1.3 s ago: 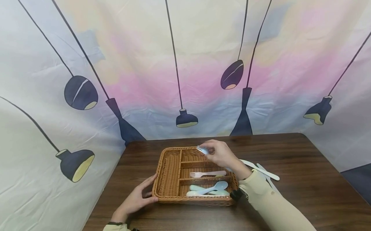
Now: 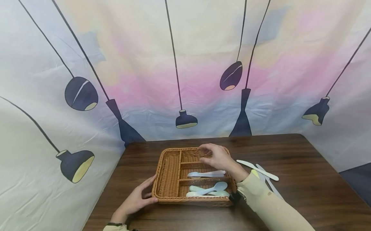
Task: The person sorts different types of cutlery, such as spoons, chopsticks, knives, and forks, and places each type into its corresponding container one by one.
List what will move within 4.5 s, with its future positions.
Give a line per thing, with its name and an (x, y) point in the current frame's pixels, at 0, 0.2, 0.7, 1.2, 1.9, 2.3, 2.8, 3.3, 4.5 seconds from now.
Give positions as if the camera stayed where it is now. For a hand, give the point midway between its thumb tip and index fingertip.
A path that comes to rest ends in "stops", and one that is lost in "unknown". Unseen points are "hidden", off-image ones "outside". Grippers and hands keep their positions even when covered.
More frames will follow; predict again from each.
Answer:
right hand: (195, 155) (195, 154) (201, 150) (206, 149) (216, 147) (226, 148) (234, 150) (242, 152) (255, 167)

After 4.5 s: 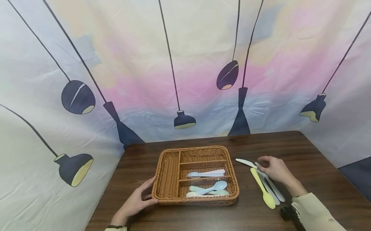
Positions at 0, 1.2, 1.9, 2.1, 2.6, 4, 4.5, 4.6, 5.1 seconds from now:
white plastic knife: (254, 166) (257, 167) (256, 162) (254, 161) (247, 156) (219, 149) (213, 148) (212, 148) (208, 148)
right hand: (254, 165) (259, 171) (258, 166) (256, 164) (248, 158) (221, 151) (214, 150) (213, 150) (208, 149)

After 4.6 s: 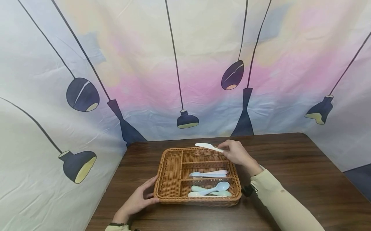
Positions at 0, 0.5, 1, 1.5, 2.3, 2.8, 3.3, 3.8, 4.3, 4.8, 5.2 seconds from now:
white plastic knife: (215, 149) (211, 148) (209, 149) (202, 161) stops
right hand: (216, 150) (211, 149) (208, 150) (208, 149) (211, 148) (221, 149) (231, 150) (238, 151) (245, 153) (252, 157) (259, 164)

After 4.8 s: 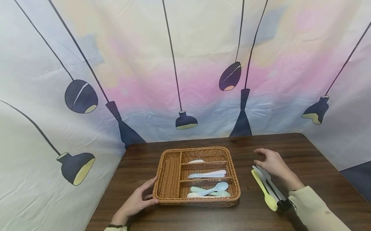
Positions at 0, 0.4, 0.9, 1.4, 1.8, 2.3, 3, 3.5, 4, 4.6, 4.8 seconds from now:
gray-green plastic knife: (272, 185) (272, 185) (272, 185) (272, 184) (265, 171) (265, 170) (258, 162) (247, 153) (238, 150) (230, 148) (227, 148)
right hand: (250, 157) (257, 164) (262, 172) (263, 173) (262, 174) (262, 172) (253, 162) (243, 153) (234, 149) (226, 148) (222, 148)

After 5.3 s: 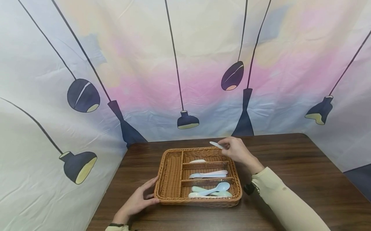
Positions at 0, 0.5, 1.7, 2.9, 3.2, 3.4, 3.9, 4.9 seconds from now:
gray-green plastic knife: (221, 148) (215, 148) (204, 147) (205, 158) stops
right hand: (216, 147) (210, 148) (199, 146) (197, 146) (197, 146) (199, 145) (205, 145) (220, 148)

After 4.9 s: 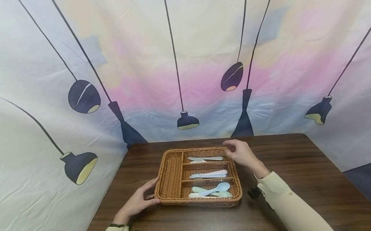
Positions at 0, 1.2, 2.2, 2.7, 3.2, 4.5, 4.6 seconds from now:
right hand: (220, 148) (239, 154) (252, 163) (256, 169) (259, 175) stops

